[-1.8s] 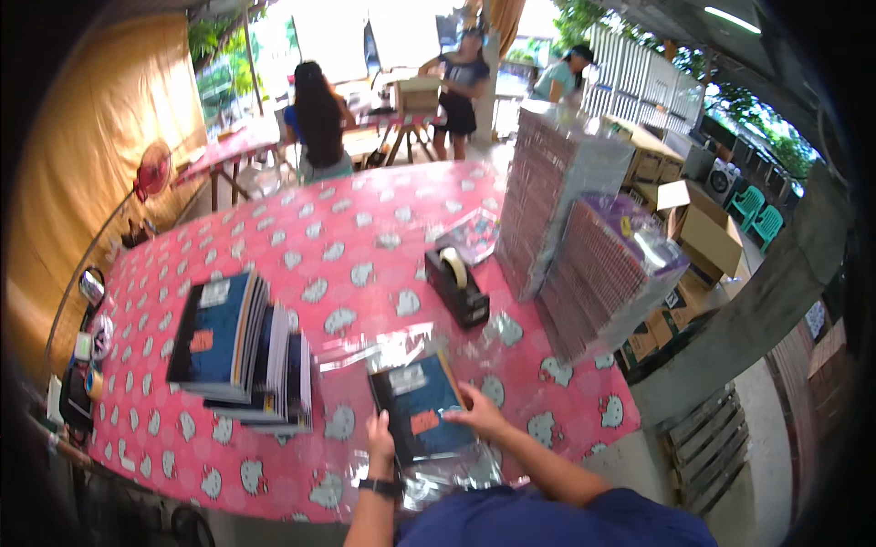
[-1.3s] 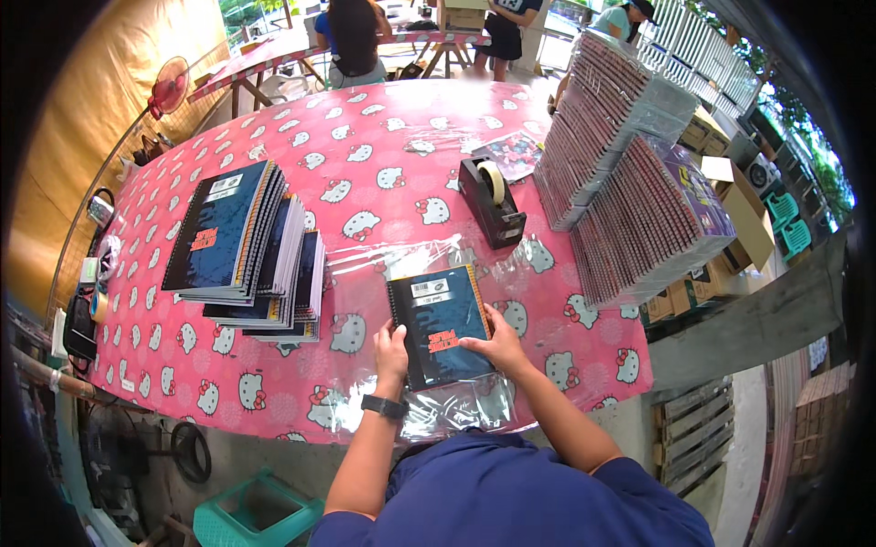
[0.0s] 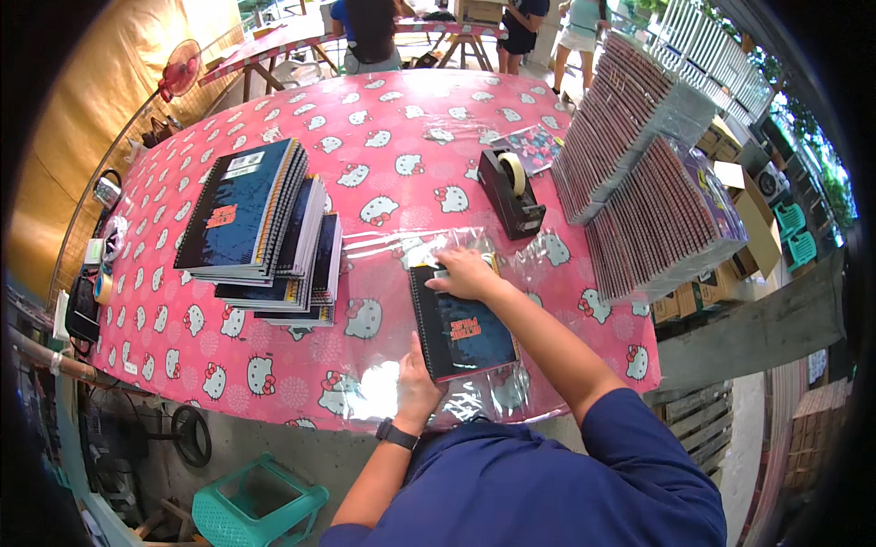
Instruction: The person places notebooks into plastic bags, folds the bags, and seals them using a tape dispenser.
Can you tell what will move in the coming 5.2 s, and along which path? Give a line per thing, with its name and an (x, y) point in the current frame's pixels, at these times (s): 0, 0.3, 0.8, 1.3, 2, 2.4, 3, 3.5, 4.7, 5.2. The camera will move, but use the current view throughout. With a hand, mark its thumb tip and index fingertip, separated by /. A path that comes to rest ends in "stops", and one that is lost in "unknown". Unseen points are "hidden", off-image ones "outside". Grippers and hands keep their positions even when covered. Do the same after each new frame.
left hand: (449, 374)/(409, 333) (443, 369)/(427, 352) (426, 321)/(412, 310) (427, 325)/(424, 304) (443, 329)/(408, 309) (362, 338)/(347, 330) (461, 335)/(445, 326) (441, 327)/(435, 326) (432, 343)/(435, 310) (452, 338)/(448, 296)
right hand: (430, 283)/(439, 251) (416, 289)/(427, 271) (497, 331)/(503, 312) (494, 326)/(502, 308) (470, 335)/(480, 299) (469, 332)/(479, 298) (444, 321)/(451, 325) (444, 314)/(447, 317) (472, 356)/(452, 330) (456, 357)/(460, 287)

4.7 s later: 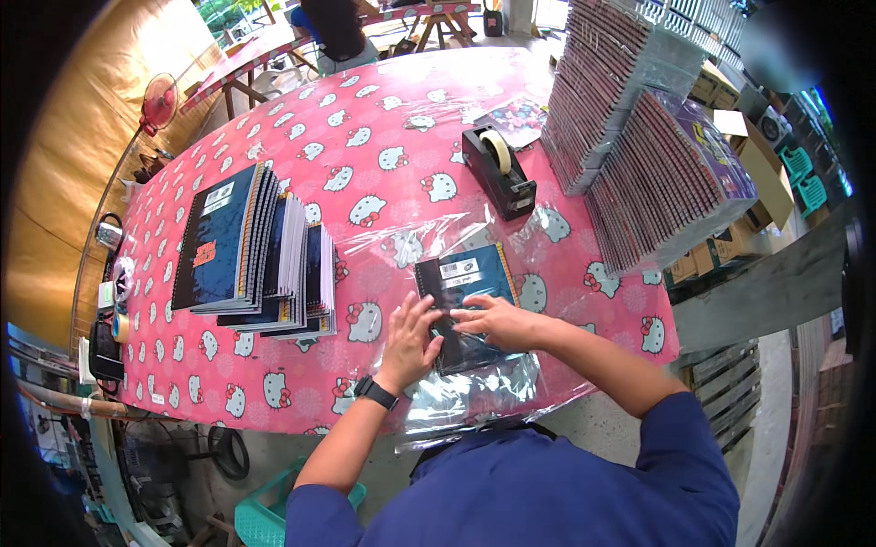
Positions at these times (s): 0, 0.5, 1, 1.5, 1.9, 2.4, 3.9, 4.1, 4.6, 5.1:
bundle of blue spiral notebooks: (469, 309) (471, 311) (469, 307) (468, 311) (473, 310) (474, 311) (462, 328) (462, 326) (472, 325) (472, 330)
left hand: (439, 338)/(438, 305) (459, 331)/(450, 289) (483, 329)/(473, 280) (478, 332)/(468, 283) (481, 329)/(473, 279) (474, 312)/(452, 266) (413, 376)/(347, 314) (448, 378)/(424, 325) (452, 396)/(473, 331) (453, 395)/(474, 331)
right hand: (482, 347)/(459, 322) (465, 349)/(463, 277) (511, 370)/(515, 363) (506, 178)/(514, 167) (530, 222)/(540, 216) (512, 309)/(529, 275) (553, 318)/(541, 286) (513, 356)/(496, 321) (520, 375)/(472, 350) (517, 179)/(522, 185)

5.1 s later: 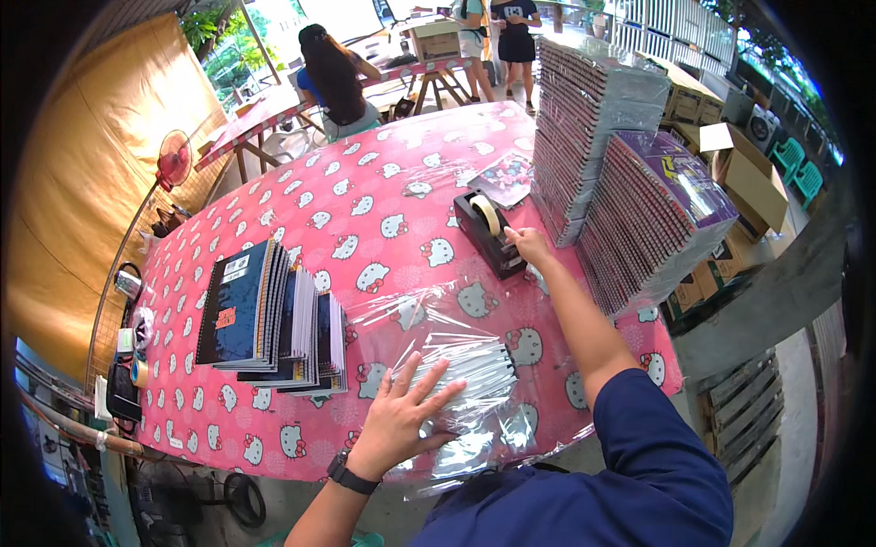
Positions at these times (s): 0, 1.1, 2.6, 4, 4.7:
bundle of blue spiral notebooks: (463, 383) (459, 372) (447, 377) (456, 372) (442, 363)
clear plastic wrapping bag: (463, 383) (458, 370) (447, 377) (449, 366) (445, 363)
left hand: (448, 441)/(462, 383) (423, 421)/(437, 377) (429, 369)/(413, 354) (427, 358)/(421, 356) (449, 372)/(455, 308)
right hand: (506, 236)/(511, 241) (518, 365)/(526, 332) (463, 383)/(468, 366) (446, 351)/(463, 334) (527, 380)/(525, 381)

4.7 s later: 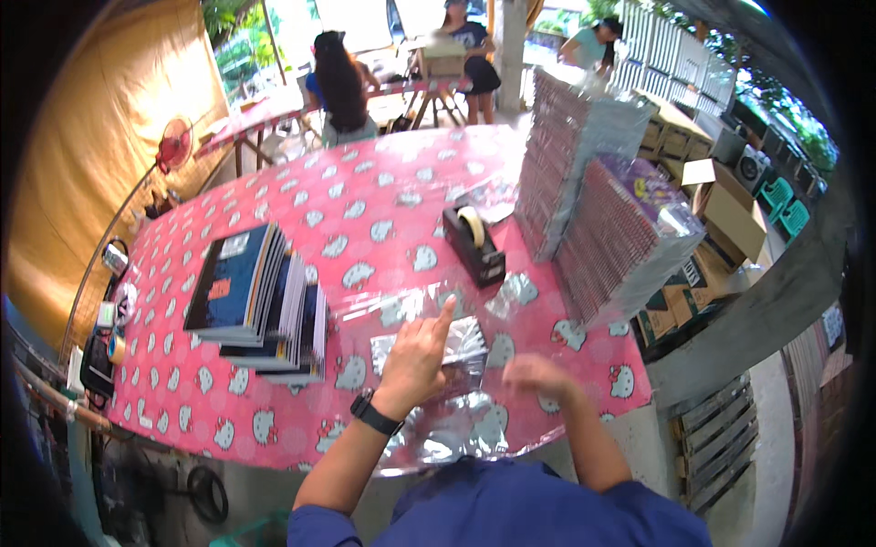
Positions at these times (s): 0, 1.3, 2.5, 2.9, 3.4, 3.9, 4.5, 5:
bundle of blue spiral notebooks: (430, 350) (453, 364) (447, 369) (449, 369) (447, 365) (444, 362) (443, 375) (454, 368)
clear plastic wrapping bag: (433, 350) (451, 344) (449, 359) (449, 361) (452, 372) (442, 368) (443, 371) (455, 365)
left hand: (435, 362)/(447, 298) (411, 322)/(403, 318) (482, 299)/(482, 284) (434, 235)/(434, 235) (458, 425)/(458, 410) (362, 398)/(348, 365) (450, 439)/(440, 380) (446, 429)/(445, 376)
right hand: (507, 378)/(504, 381) (507, 330)/(500, 310) (515, 376)/(503, 371) (524, 382)/(508, 379) (491, 415)/(474, 368) (485, 404)/(454, 371) (504, 406)/(452, 397) (489, 261)/(483, 262)

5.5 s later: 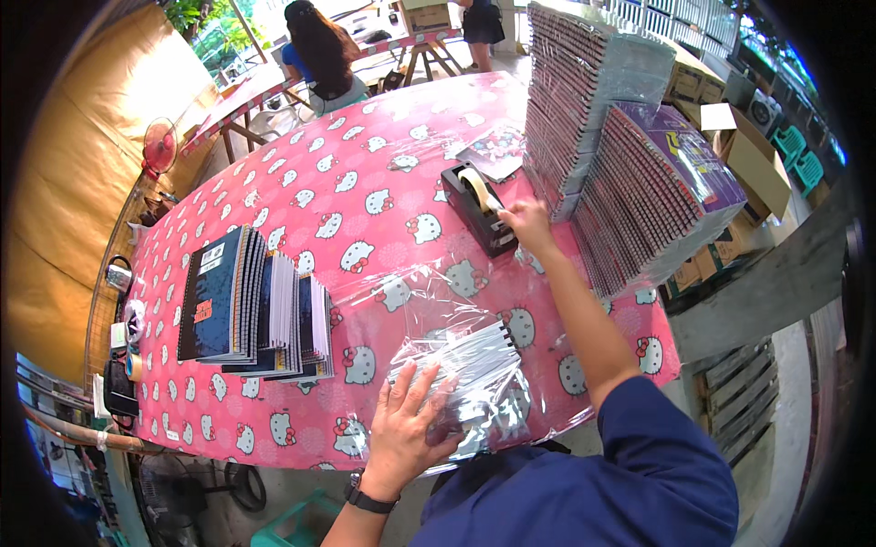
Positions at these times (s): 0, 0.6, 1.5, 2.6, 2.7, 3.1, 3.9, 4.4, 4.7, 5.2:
clear plastic wrapping bag: (458, 366) (462, 359) (463, 354) (447, 342) (454, 344) (455, 346) (452, 354) (454, 354) (455, 358) (464, 369)
left hand: (457, 434)/(453, 381) (466, 437)/(471, 374) (475, 421)/(491, 357) (438, 365)/(431, 341) (446, 343)/(442, 321) (437, 330)/(436, 319) (443, 340)/(435, 336) (434, 358)/(425, 324) (442, 349)/(434, 324) (457, 397)/(454, 377)
right hand: (501, 215)/(507, 214) (469, 319)/(491, 322) (474, 352)/(497, 339) (457, 316)/(440, 275) (468, 301)/(453, 248) (475, 345)/(463, 317) (458, 330)/(453, 308) (470, 345)/(466, 333) (474, 355)/(451, 314) (491, 392)/(476, 381)

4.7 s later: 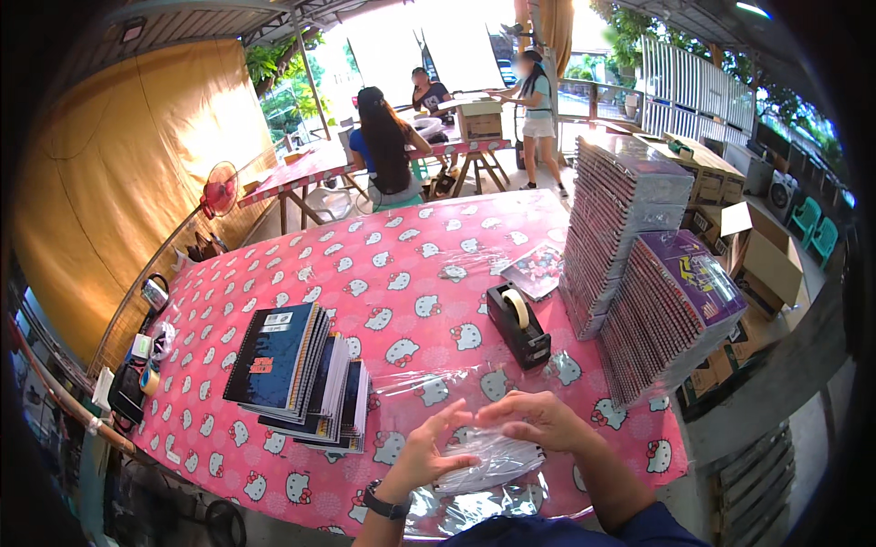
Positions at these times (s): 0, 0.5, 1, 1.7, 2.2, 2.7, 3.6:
bundle of blue spiral notebooks: (486, 459) (487, 462) (485, 460) (477, 439) (473, 432) (478, 436) (480, 434)
clear plastic wrapping bag: (483, 449) (488, 459) (486, 459) (477, 425) (475, 442) (479, 442) (482, 438)
left hand: (472, 440)/(467, 420) (479, 482)/(479, 465) (465, 470)/(474, 464) (466, 412)/(464, 408) (473, 484)/(467, 480) (475, 482)/(437, 457) (478, 473)/(440, 450)
right hand: (500, 446)/(484, 413) (508, 481)/(497, 470) (512, 466)/(509, 461) (481, 411)/(493, 405) (482, 483)/(492, 471) (546, 322)/(550, 324) (485, 481)/(497, 457)

